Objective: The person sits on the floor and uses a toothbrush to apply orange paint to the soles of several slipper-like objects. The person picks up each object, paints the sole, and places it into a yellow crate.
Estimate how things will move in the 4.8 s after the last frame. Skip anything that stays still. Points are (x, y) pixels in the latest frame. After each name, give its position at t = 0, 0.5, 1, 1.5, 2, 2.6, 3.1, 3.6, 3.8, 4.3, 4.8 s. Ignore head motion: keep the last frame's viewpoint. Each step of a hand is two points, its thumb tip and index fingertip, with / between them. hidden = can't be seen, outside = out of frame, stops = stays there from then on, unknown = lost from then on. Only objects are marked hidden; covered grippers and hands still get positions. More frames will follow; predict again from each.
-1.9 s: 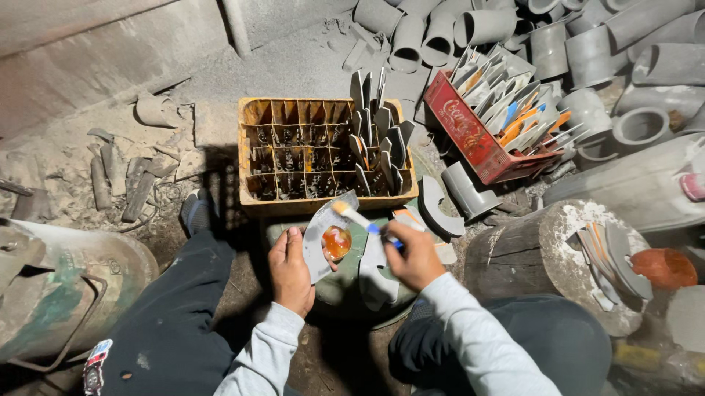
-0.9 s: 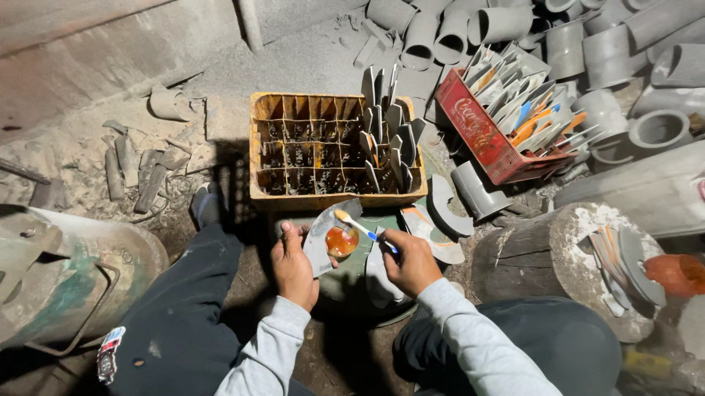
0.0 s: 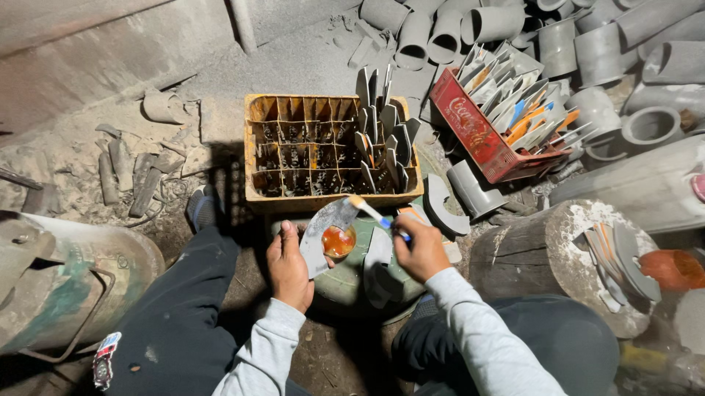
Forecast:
blue and white toothbrush: (380, 218) (389, 214) (395, 222) (392, 213) (388, 213) (360, 241) (369, 246) (379, 236) (400, 208) (383, 245) (392, 223)
curved gray plastic piece: (317, 229) (317, 226) (320, 223) (343, 222) (370, 280) (315, 227) (321, 234) (340, 244) (350, 250) (350, 256) (354, 255)
left hand: (284, 224)/(305, 230) (282, 226)/(300, 231) (291, 223)/(314, 227) (329, 240)/(300, 201) (337, 296)/(355, 263) (298, 265)/(296, 232) (304, 274)/(303, 240) (318, 279)/(323, 247) (319, 283)/(331, 251) stops
right hand: (391, 237)/(392, 232) (404, 227)/(404, 222) (374, 247)/(374, 241) (393, 242)/(397, 255) (405, 231)/(398, 245) (370, 244)/(365, 236) (395, 258)/(391, 257) (403, 248)/(396, 236) (421, 227)/(415, 213) (411, 245)/(404, 232) (413, 237)/(408, 224)

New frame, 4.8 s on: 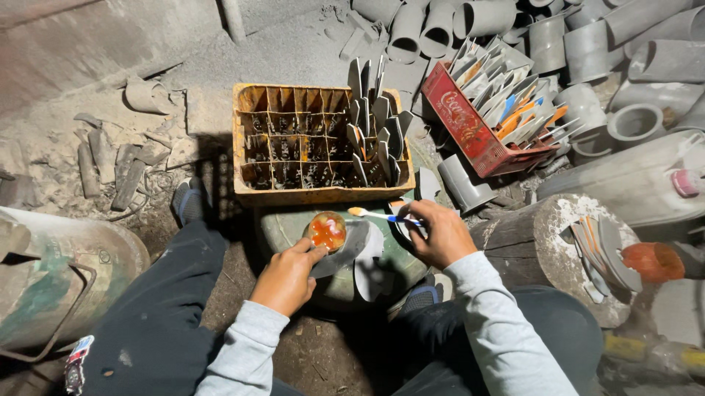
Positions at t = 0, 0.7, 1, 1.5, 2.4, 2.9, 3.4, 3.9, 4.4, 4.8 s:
blue and white toothbrush: (386, 217) (374, 230) (385, 212) (401, 211) (371, 234) (386, 220) (383, 224) (349, 228) (361, 223) (379, 229)
curved gray plastic piece: (347, 249) (343, 247) (342, 243) (343, 241) (329, 234) (335, 237) (347, 248) (293, 219) (297, 202) (313, 224)
left hand: (310, 280)/(323, 249) (312, 280)/(323, 247) (308, 274)/(320, 243) (316, 276)/(323, 242) (313, 271)/(313, 238) (315, 276)/(320, 245) (314, 282)/(325, 250) (288, 260)/(281, 219) (301, 244)/(288, 215) (308, 242)/(321, 230)
right hand: (407, 231)/(402, 218) (397, 240)/(393, 229) (415, 224)/(410, 207) (420, 219)/(415, 208) (396, 248)/(387, 235) (413, 237)/(405, 222) (408, 236)/(401, 221) (373, 236)/(362, 224) (387, 229)/(381, 224) (402, 238)/(397, 234)

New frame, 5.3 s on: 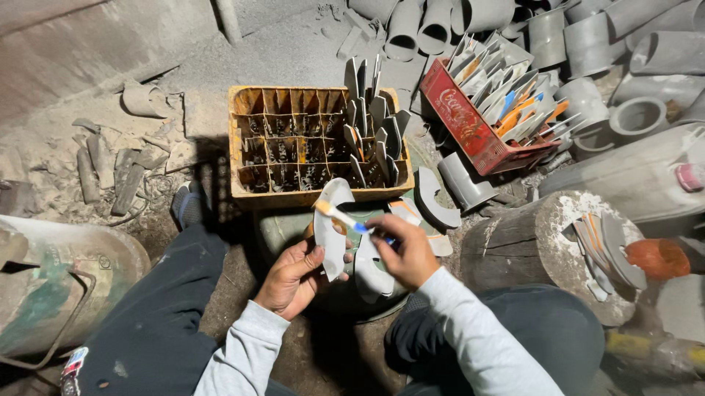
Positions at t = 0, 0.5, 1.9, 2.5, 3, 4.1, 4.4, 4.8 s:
blue and white toothbrush: (351, 222) (377, 201) (373, 208) (361, 225) (376, 215) (389, 198) (392, 191) (355, 219)
left hand: (319, 249)/(336, 234) (318, 252)/(339, 235) (320, 252)/(338, 231) (313, 242)/(340, 236) (312, 246)/(339, 244) (319, 258)/(338, 244) (326, 267)/(339, 242) (334, 259)/(335, 231)
right hand: (379, 232)/(373, 219) (397, 218)/(395, 206) (389, 228)/(385, 213) (388, 238)/(381, 225) (399, 235)/(390, 221) (401, 218)/(397, 205) (409, 214)/(401, 202) (342, 273)/(346, 234)

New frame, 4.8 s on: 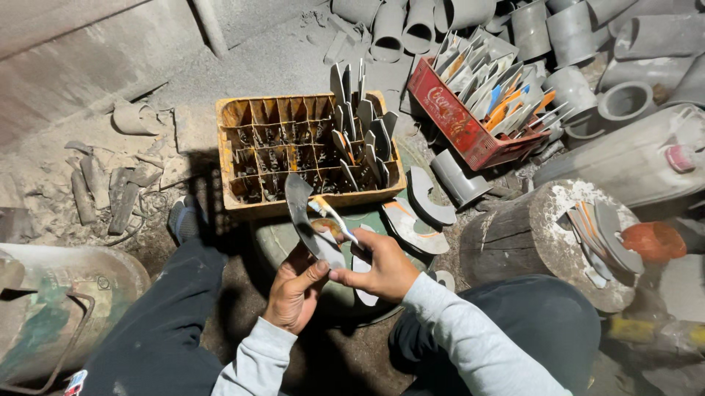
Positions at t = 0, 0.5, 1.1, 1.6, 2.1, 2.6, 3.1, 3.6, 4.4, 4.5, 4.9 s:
blue and white toothbrush: (342, 223) (350, 226) (349, 263) (342, 236) (354, 246) (361, 246) (351, 256) (353, 248) (382, 212) (353, 241) (369, 217)
curved gray plastic piece: (307, 223) (318, 239) (343, 303) (294, 244) (293, 240) (319, 246) (320, 245) (323, 246) stops
left hand: (322, 265)/(323, 236) (315, 277)/(329, 230) (312, 334)/(321, 299) (276, 279)/(275, 252) (275, 273)/(271, 246) (295, 278)/(298, 252) (296, 279)/(297, 251) (299, 280)/(302, 252) (301, 280)/(302, 251) stops
right hand: (331, 277)/(334, 238) (351, 274)/(345, 249) (379, 301)/(361, 267) (358, 240)/(348, 228) (378, 253)/(376, 245) (386, 252)/(382, 243) (384, 259)/(376, 246) (382, 258)/(375, 244) (396, 231)/(397, 221) (380, 256)/(377, 241) (386, 242)/(385, 231)

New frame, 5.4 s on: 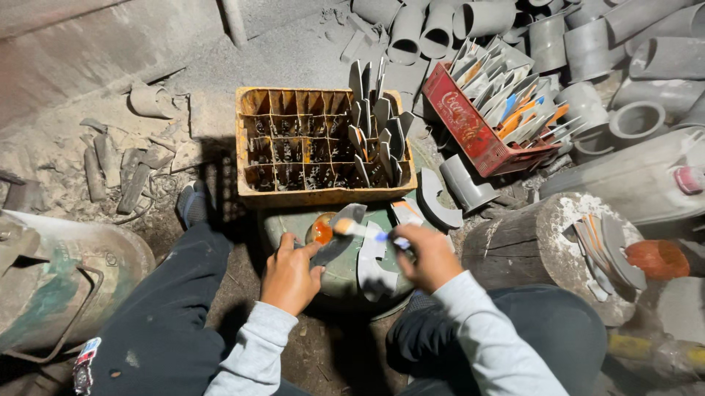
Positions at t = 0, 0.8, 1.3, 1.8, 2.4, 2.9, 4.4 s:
blue and white toothbrush: (372, 233) (391, 214) (410, 182) (408, 197) (380, 129) (358, 136) (348, 231)
curved gray plastic piece: (340, 235) (345, 238) (354, 233) (385, 244) (365, 162) (362, 168) (368, 176)
curved whitish plastic piece: (370, 271) (370, 271) (370, 271) (370, 271) (370, 271) (370, 271) (260, 220)
left hand: (321, 271)/(318, 244) (325, 273)/(323, 246) (352, 275)/(348, 248) (384, 293)/(379, 251) (367, 272)/(337, 219) (375, 285)/(351, 233) (244, 221)/(251, 220)
right hand: (401, 251)/(397, 233) (405, 235)/(404, 224) (418, 216)/(412, 202) (394, 235)/(386, 218) (379, 170)/(375, 149) (368, 168)/(368, 144) (374, 244)/(368, 229)

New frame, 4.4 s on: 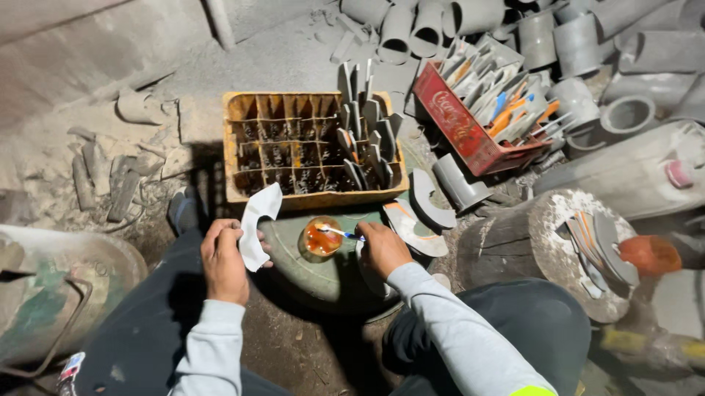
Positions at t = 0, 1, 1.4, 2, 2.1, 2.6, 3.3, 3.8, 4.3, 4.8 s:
blue and white toothbrush: (342, 233) (356, 276) (368, 216) (348, 229) (365, 217) (357, 235) (355, 226) (338, 235) (370, 221) (382, 203)
curved whitish plastic piece: (252, 223) (289, 226) (308, 230) (313, 232) (309, 233) (296, 225) (299, 227) (301, 230) (299, 227) (307, 232)
left hand: (237, 225)/(243, 224) (268, 216)/(281, 219) (284, 223)/(297, 227) (292, 229)/(303, 235) (288, 230)/(300, 236) (270, 223)/(284, 225) (275, 225)/(289, 229) (279, 226)/(292, 228) (276, 225)/(288, 229) (285, 225)/(296, 231)
right hand: (368, 246)/(361, 231) (381, 274)/(379, 271) (382, 236)/(380, 227) (365, 248)/(364, 236) (380, 235)/(380, 223) (381, 243)/(377, 231) (369, 247)/(366, 235) (361, 253)/(358, 240) (387, 240)/(384, 228) (399, 222)/(397, 210)

